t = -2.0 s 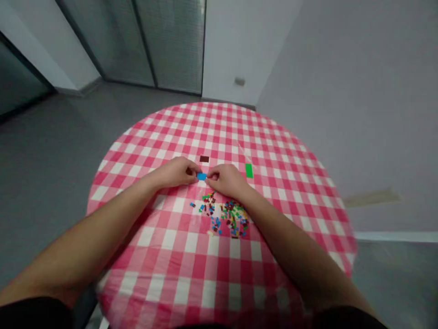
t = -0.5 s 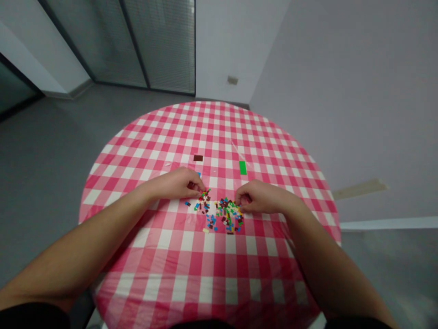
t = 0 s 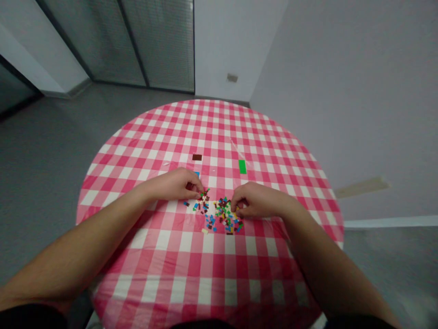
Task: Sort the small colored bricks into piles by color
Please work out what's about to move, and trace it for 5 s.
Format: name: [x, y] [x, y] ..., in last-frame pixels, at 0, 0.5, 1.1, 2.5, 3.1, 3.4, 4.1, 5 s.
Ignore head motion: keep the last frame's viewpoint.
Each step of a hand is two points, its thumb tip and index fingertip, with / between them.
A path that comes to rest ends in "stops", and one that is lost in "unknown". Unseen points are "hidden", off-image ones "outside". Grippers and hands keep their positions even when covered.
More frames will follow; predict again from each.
left hand: [201, 196]/[203, 197] [200, 198]/[201, 199] [200, 199]/[201, 200] [202, 197]/[203, 199] [202, 197]/[203, 199] [202, 197]/[203, 199] [203, 189]/[206, 194] [196, 199]/[195, 203]
right hand: [242, 212]/[233, 216] [240, 204]/[233, 207] [236, 208]/[233, 212] [251, 164]/[246, 163] [249, 162]/[245, 160] [249, 162]/[245, 160] [233, 182]/[228, 183] [229, 191]/[226, 195]

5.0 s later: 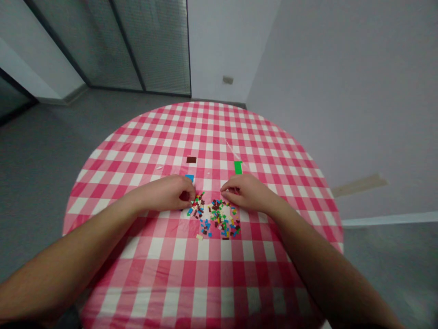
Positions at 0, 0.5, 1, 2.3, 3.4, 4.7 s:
left hand: [190, 203]/[189, 207] [194, 201]/[191, 202] [207, 202]/[197, 194] [205, 193]/[199, 194] [204, 192]/[199, 194] [194, 213]/[187, 217]
right hand: [223, 193]/[221, 197] [213, 196]/[208, 196] [207, 201]/[202, 200] [244, 165]/[243, 167] [243, 164]/[240, 160] [232, 194]/[228, 199]

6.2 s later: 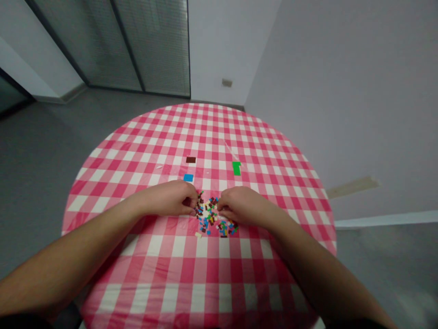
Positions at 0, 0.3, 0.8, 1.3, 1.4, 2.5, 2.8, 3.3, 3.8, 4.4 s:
small green brick: [218, 209] [236, 175] [244, 173] [241, 168] [241, 168] [240, 167] hidden hidden hidden hidden
small green brick: hidden hidden hidden hidden hidden hidden hidden [219, 200] [243, 180] [249, 170]
left hand: [193, 212]/[186, 214] [194, 211]/[187, 214] [194, 212]/[187, 214] [194, 212]/[186, 214] [194, 212]/[186, 214] [195, 212]/[187, 213] [195, 206]/[191, 211] [193, 201]/[191, 205] stops
right hand: [222, 212]/[221, 216] [238, 176]/[235, 178] [246, 173]/[244, 176] [244, 168]/[241, 170] [243, 168]/[240, 170] [243, 167]/[241, 169] [234, 176]/[231, 178] [223, 200]/[219, 203] [247, 181]/[248, 188] [252, 171]/[248, 172]

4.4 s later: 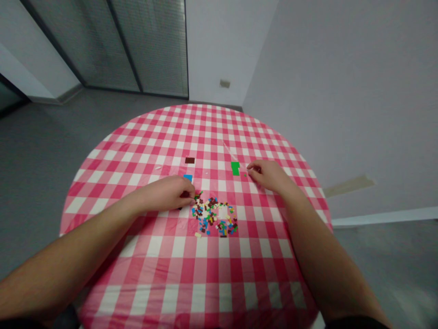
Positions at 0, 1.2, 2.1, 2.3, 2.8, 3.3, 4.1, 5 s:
small green brick: [248, 170] [240, 168] [240, 168] [240, 168] [239, 168] hidden hidden hidden
left hand: [195, 201]/[190, 206] [195, 202]/[192, 207] [194, 199]/[192, 204] [193, 191]/[198, 194] [199, 194]/[203, 196] [203, 189]/[205, 192] [189, 198]/[189, 198] [185, 201]/[186, 205]
right hand: [250, 171]/[247, 172] [242, 168]/[239, 170] [242, 167]/[240, 171] [242, 167]/[240, 170] [241, 168]/[238, 171] [212, 187]/[210, 187] [240, 169]/[239, 174] [245, 173]/[244, 178]

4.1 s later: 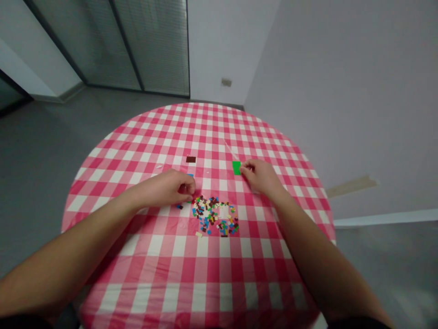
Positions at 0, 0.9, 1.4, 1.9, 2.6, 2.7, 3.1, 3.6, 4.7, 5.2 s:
small green brick: hidden hidden hidden hidden hidden hidden [209, 192] [233, 172] [242, 170] [242, 169]
left hand: [190, 197]/[189, 198] [186, 200]/[187, 204] [186, 200]/[187, 205] [186, 200]/[187, 204] [186, 201]/[187, 204] [187, 201]/[187, 204] [207, 195]/[195, 185] [209, 187]/[200, 181] [208, 194]/[198, 191] [208, 195]/[197, 191]
right hand: [241, 168]/[241, 173] [246, 173]/[245, 177] [244, 172]/[242, 175] [243, 171]/[241, 174] [243, 172]/[242, 174] [244, 171]/[242, 173] [215, 194]/[209, 192] [235, 175]/[232, 176] [245, 171]/[243, 173] [244, 169]/[242, 170]

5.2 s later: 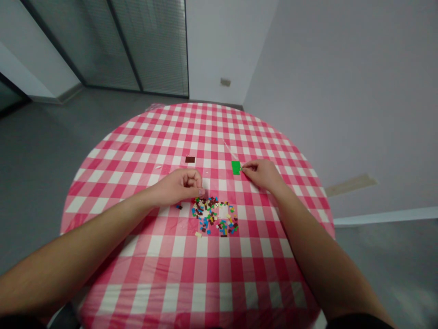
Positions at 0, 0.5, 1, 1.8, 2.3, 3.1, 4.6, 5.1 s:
left hand: [207, 194]/[197, 191] [207, 195]/[197, 192] [207, 194]/[197, 192] [206, 195]/[197, 192] [206, 195]/[197, 192] [192, 212]/[193, 218] [204, 208]/[207, 212] [206, 207]/[204, 215]

